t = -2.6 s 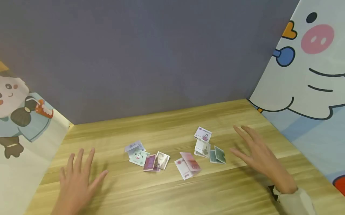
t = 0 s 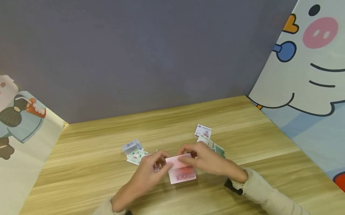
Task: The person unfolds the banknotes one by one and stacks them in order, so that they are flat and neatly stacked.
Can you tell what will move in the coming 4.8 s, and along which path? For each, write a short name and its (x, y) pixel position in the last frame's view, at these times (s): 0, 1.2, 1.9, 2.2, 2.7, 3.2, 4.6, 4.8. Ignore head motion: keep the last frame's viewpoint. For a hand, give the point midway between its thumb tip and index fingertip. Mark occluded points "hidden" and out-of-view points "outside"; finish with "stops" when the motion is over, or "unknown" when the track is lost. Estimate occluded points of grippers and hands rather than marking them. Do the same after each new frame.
pink 100 banknote: (181, 169) (169, 171) (169, 185) (172, 182) (186, 186) (179, 187) (182, 188) (182, 187)
left hand: (174, 164) (161, 157) (158, 172) (159, 175) (162, 181) (157, 185) (158, 194) (158, 194)
right hand: (180, 161) (181, 162) (185, 179) (187, 178) (185, 175) (193, 176) stops

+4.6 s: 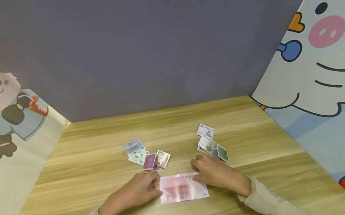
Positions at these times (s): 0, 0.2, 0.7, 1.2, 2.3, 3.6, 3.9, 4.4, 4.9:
blue 10 banknote: (134, 146) (134, 146) (134, 146) (134, 146) (134, 146) (130, 147) (135, 145) (137, 138) (143, 137)
left hand: (159, 194) (159, 194) (159, 194) (158, 185) (128, 143) (127, 148) (129, 140) (131, 138) (135, 142)
right hand: (196, 177) (195, 176) (194, 177) (187, 164) (154, 138) (133, 146) (135, 140) (136, 134) (159, 136)

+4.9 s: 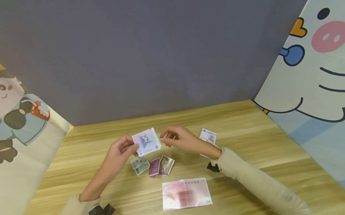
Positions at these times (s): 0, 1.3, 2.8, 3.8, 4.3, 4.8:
blue 10 banknote: (146, 142) (179, 164) (168, 154) (182, 166) (181, 170) (181, 182)
left hand: (137, 146) (180, 170) (172, 161) (167, 156) (165, 170) (168, 179)
right hand: (162, 140) (181, 156) (179, 151) (186, 154) (193, 157) (200, 170)

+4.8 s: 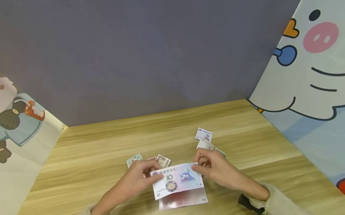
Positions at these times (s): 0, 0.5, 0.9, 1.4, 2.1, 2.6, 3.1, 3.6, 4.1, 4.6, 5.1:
blue 10 banknote: (177, 180) (179, 187) (182, 193) (185, 189) (185, 185) (186, 185) (186, 187) stops
left hand: (164, 178) (168, 185) (170, 190) (170, 187) (171, 182) (174, 193) (175, 195) (176, 195) (178, 188) (180, 161) (197, 143)
right hand: (195, 168) (195, 178) (196, 184) (196, 179) (197, 174) (199, 176) (198, 178) (198, 173) (207, 147) (209, 126) (208, 128)

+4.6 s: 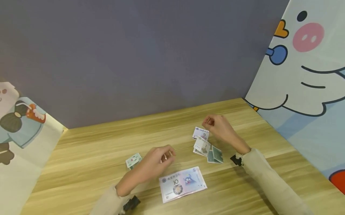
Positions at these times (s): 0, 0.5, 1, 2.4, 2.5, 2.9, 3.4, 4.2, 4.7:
purple 5 banknote: (201, 134) (201, 134) (201, 134) (199, 134) (201, 133) (200, 129) (190, 135) (181, 159) (178, 165)
left hand: (177, 159) (193, 141) (197, 145) (199, 144) (199, 143) (195, 130) (184, 128) (175, 160) (174, 159)
right hand: (205, 125) (205, 126) (204, 135) (205, 132) (204, 131) (201, 124) (189, 130) (180, 153) (177, 158)

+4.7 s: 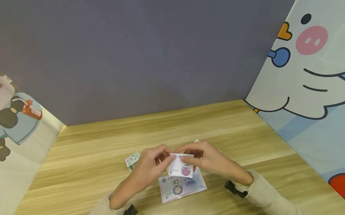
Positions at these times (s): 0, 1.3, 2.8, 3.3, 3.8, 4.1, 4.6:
purple 5 banknote: (181, 165) (187, 159) (185, 185) stops
left hand: (176, 160) (168, 155) (166, 186) (167, 186) (167, 186) (169, 182) (168, 185)
right hand: (179, 158) (190, 157) (193, 180) (196, 176) stops

